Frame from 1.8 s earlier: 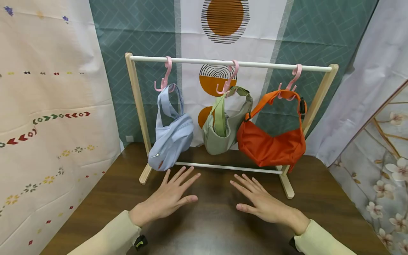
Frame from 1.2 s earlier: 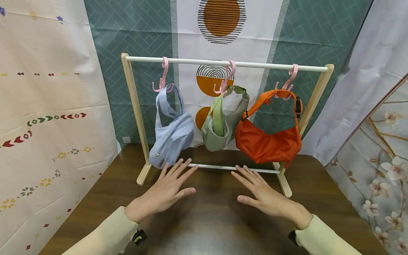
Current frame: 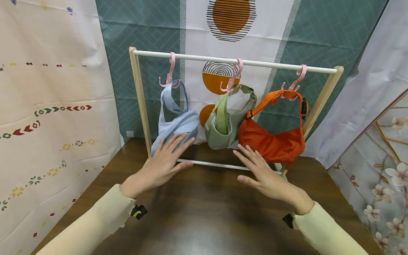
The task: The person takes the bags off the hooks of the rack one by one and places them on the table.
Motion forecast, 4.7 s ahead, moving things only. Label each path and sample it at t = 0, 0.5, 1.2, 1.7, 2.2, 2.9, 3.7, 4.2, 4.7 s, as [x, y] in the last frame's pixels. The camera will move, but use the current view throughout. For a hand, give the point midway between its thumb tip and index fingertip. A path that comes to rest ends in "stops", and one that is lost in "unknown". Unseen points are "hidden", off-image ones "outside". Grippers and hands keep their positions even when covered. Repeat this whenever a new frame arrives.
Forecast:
right hand: [234, 165] [233, 152] [232, 141] [227, 132] [217, 120] [203, 108] [194, 90] [186, 85] [184, 84]

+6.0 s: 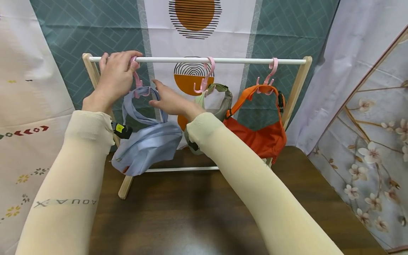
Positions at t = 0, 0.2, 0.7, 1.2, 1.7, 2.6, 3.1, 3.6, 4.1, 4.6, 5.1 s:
light blue handbag: [147, 145] [149, 143] [148, 148] [155, 139] [150, 142] [155, 146] [158, 153] [156, 164] stops
left hand: [137, 56] [137, 56] [137, 56] [137, 56] [137, 56] [138, 56] [137, 58] [137, 57] [129, 59] [133, 105] [132, 133]
right hand: [149, 90] [149, 91] [154, 93] [154, 84] [148, 80] [148, 87] [148, 95] [149, 104] [150, 106] [156, 106] [161, 105]

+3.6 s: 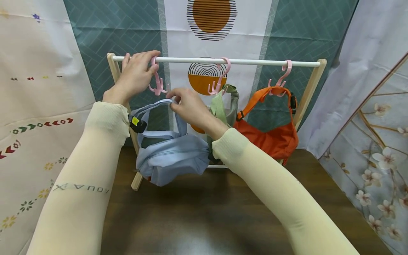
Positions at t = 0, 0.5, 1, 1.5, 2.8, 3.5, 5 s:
light blue handbag: [172, 157] [171, 158] [173, 159] [174, 159] [165, 165] [175, 174] [183, 174]
left hand: [156, 57] [150, 59] [152, 102] [149, 128] [159, 124] [161, 130] [160, 149]
right hand: [166, 101] [166, 103] [172, 103] [178, 102] [191, 143] [195, 149] [198, 151]

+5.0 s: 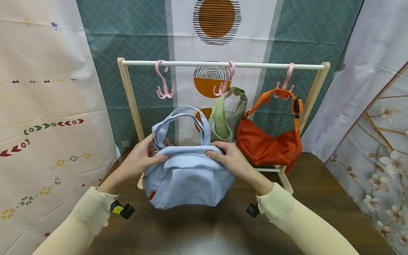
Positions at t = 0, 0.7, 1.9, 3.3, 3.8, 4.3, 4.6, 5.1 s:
light blue handbag: [188, 174] [174, 180] [168, 191] [156, 200] [156, 202] stops
left hand: [166, 149] [153, 149] [146, 162] [134, 174] [136, 179] [135, 175] [134, 164] [144, 152]
right hand: [203, 151] [194, 161] [186, 176] [180, 194] [181, 198] [182, 197] [183, 195] [194, 185]

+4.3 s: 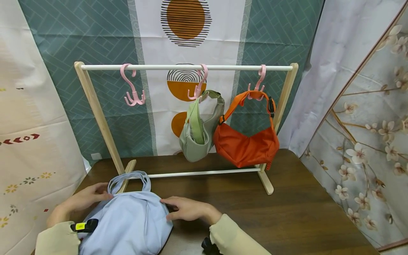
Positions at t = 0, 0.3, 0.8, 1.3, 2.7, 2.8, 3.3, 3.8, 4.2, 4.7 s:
left hand: [107, 190] [104, 179] [114, 164] [124, 159] [161, 104] [165, 97] [179, 75] [197, 69] [205, 67] [208, 66]
right hand: [160, 209] [162, 207] [171, 196] [192, 173] [219, 140] [218, 138] [215, 131] [213, 123] [210, 115] [208, 102]

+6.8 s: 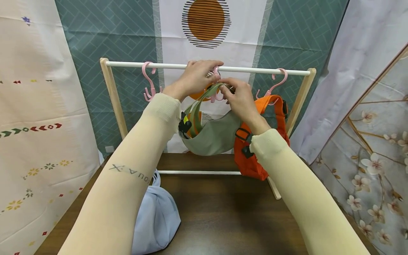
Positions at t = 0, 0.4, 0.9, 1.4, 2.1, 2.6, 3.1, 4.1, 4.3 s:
sage green shoulder bag: [212, 134] [208, 138] [204, 141] [205, 145] [198, 148] [197, 151] [201, 155] [209, 170] [209, 173]
left hand: [220, 68] [218, 62] [190, 90] [188, 123] [172, 121] [164, 123] [167, 121] [176, 146] [178, 148]
right hand: [217, 84] [212, 90] [208, 95] [205, 96] [217, 107] [227, 110] [234, 128] [244, 140] [243, 144]

